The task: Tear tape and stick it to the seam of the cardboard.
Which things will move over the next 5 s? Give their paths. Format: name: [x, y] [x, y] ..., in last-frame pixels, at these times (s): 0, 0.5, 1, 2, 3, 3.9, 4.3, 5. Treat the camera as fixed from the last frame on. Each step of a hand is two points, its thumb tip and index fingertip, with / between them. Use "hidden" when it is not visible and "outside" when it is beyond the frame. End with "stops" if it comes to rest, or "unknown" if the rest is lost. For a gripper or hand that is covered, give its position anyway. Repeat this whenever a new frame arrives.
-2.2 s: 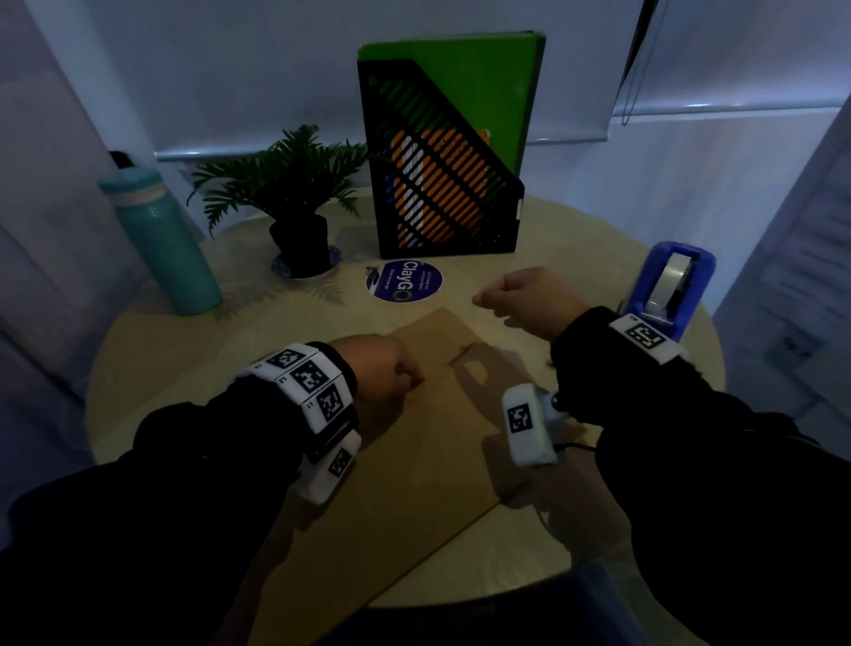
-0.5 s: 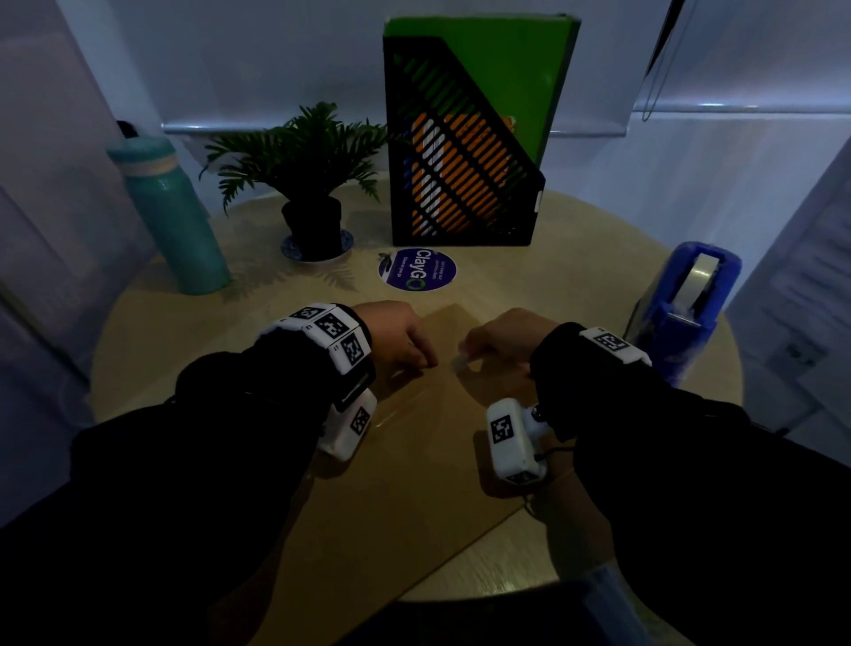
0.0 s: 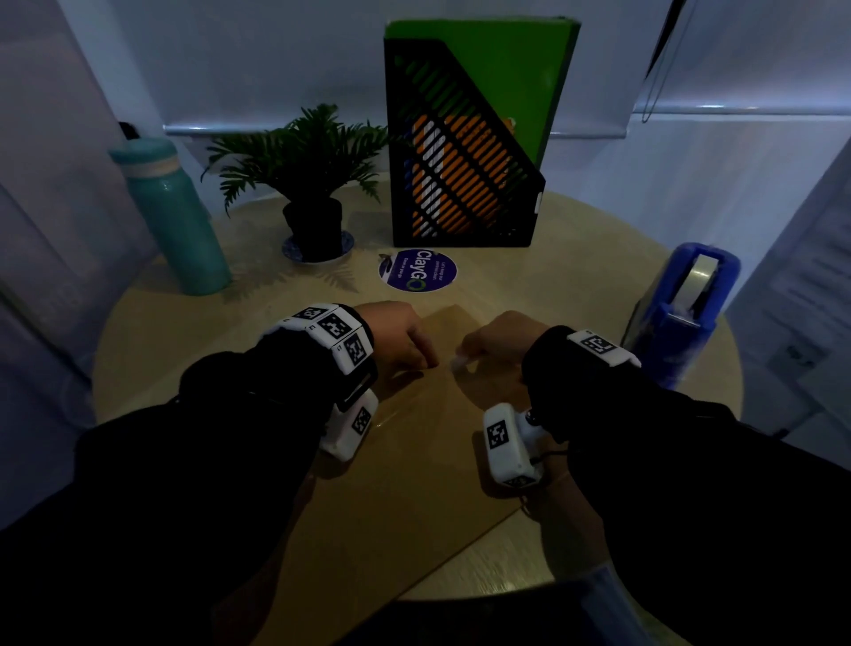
flat brown cardboard: [392, 466] [392, 466] [392, 466] [392, 466] [392, 466] [376, 449] [380, 470] [427, 357]
left hand: [424, 359]/[437, 361] [435, 359]/[436, 362] [449, 367]/[432, 358] [450, 364]/[429, 353] [431, 375]/[429, 361] [422, 396]/[425, 361] [434, 399]/[439, 373] [433, 396]/[430, 386]
right hand: [462, 352]/[477, 359] [459, 355]/[474, 356] [459, 356]/[473, 351] [464, 362]/[474, 365] [471, 359]/[474, 357] [495, 360]/[464, 339] [493, 376]/[461, 359] [497, 373]/[476, 350]

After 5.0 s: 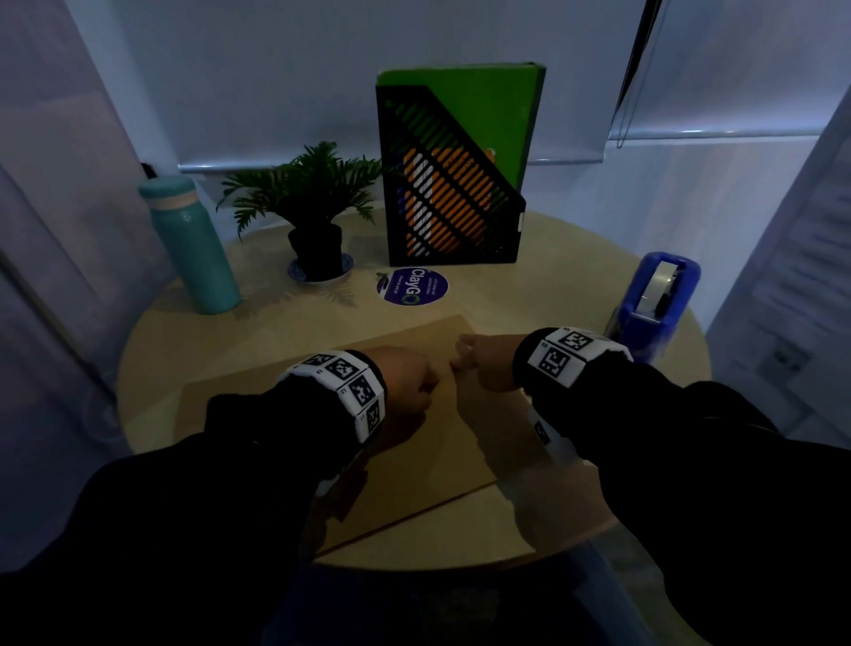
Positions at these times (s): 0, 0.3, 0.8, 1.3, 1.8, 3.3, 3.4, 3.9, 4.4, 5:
strip of clear tape: hidden hidden hidden hidden hidden [653, 316] [650, 318] [642, 325] [611, 308] [498, 289]
left hand: [425, 396]/[423, 388] [429, 385]/[423, 388] [441, 334]/[438, 333] [608, 293]/[594, 300] [644, 289]/[627, 318] [650, 318]/[647, 332] [652, 319]/[648, 333] [643, 334]/[632, 341] [622, 316]/[607, 327] [496, 299]/[507, 291]
right hand: [483, 373]/[465, 355] [479, 366]/[463, 349] [520, 300]/[505, 280] [658, 235]/[672, 250] [651, 248]/[679, 285] [635, 254]/[665, 299] [635, 254]/[667, 301] [635, 257]/[667, 302] [643, 251]/[672, 276] [503, 281]/[502, 281]

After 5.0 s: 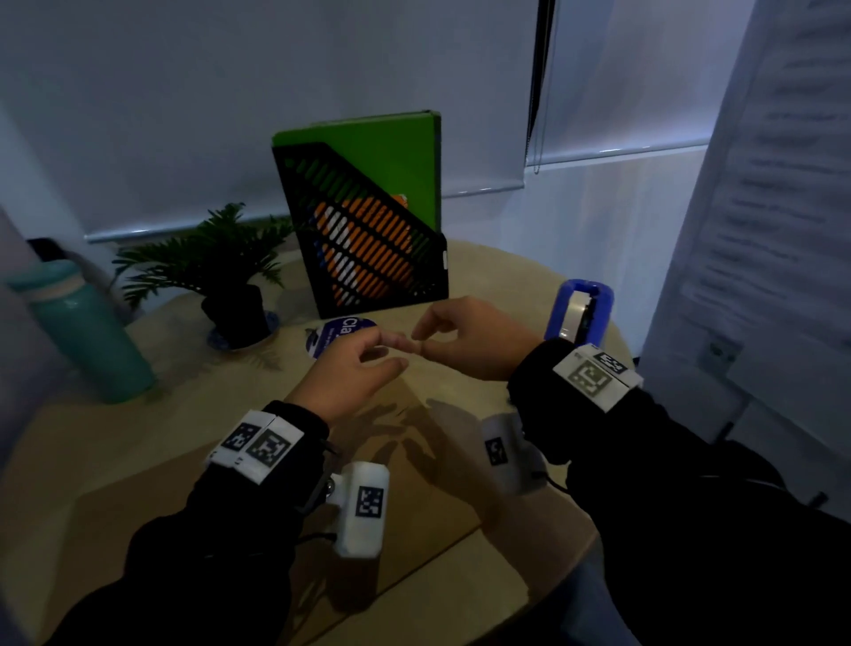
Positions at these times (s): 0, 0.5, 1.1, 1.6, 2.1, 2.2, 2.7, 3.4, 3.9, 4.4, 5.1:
strip of clear tape: [410, 346] [367, 353] [384, 352] [410, 385] [401, 400] [401, 401] [396, 407] [397, 410] stops
left hand: [410, 357]/[418, 348] [361, 373]/[372, 359] [333, 374]/[354, 352] [366, 414]/[381, 411] [371, 418]/[386, 409] [370, 418]/[385, 408] [369, 417]/[383, 409] [375, 412]/[384, 409] [389, 405]/[383, 409] [398, 415]/[368, 396] [401, 416]/[369, 392]
right hand: [412, 339]/[415, 337] [362, 343]/[368, 342] [387, 339]/[395, 344] [412, 375]/[434, 381] [407, 390]/[430, 397] [408, 390]/[430, 398] [406, 398]/[422, 407] [406, 400]/[423, 410] stops

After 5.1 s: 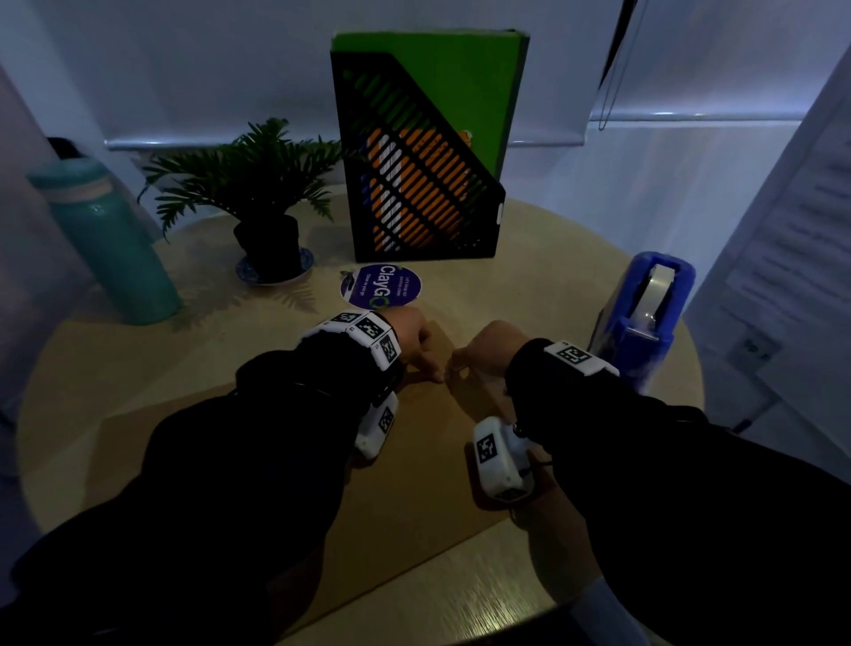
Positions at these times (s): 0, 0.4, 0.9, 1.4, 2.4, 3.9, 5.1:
flat brown cardboard: [370, 476] [370, 476] [370, 476] [370, 476] [387, 468] [375, 435] [258, 377]
right hand: [448, 365]/[476, 372] [449, 367]/[472, 365] [448, 364]/[485, 364] [436, 368]/[483, 361] [466, 394]/[454, 387] [475, 360]/[483, 366] [479, 374]/[475, 370]

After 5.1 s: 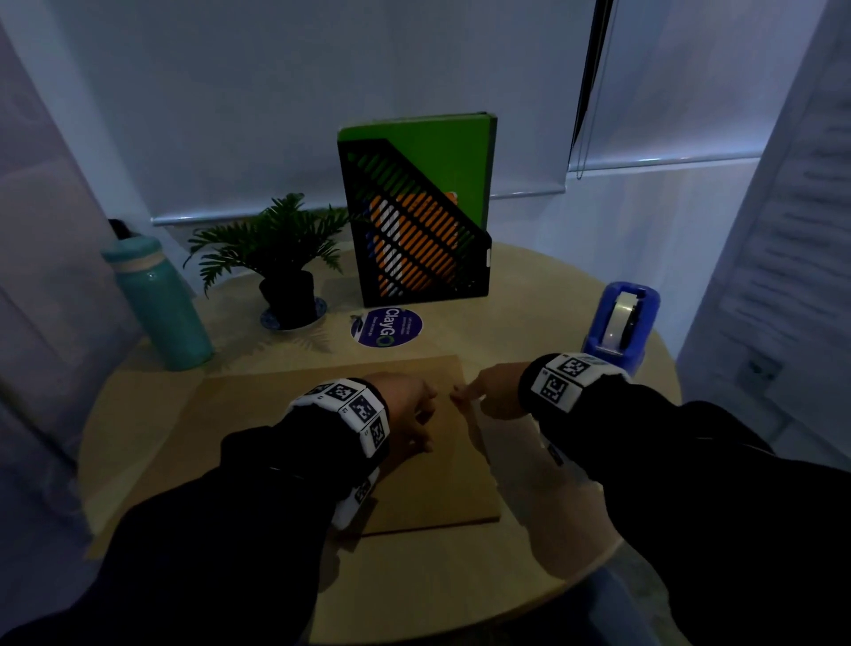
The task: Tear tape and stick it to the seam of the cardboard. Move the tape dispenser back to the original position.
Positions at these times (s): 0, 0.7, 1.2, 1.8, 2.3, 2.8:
blue tape dispenser: [620, 326] [620, 326] [620, 326] [619, 332] [576, 293] [565, 268]
left hand: [431, 439]/[419, 415] [440, 409]/[422, 400] [570, 369]/[549, 306] [604, 352]/[607, 339] [569, 311]/[571, 309] [567, 287]/[552, 299]
right hand: [472, 396]/[471, 395] [501, 374]/[474, 340] [606, 314]/[638, 268] [601, 303]/[576, 344] [583, 287]/[566, 313] [562, 257]/[558, 290]

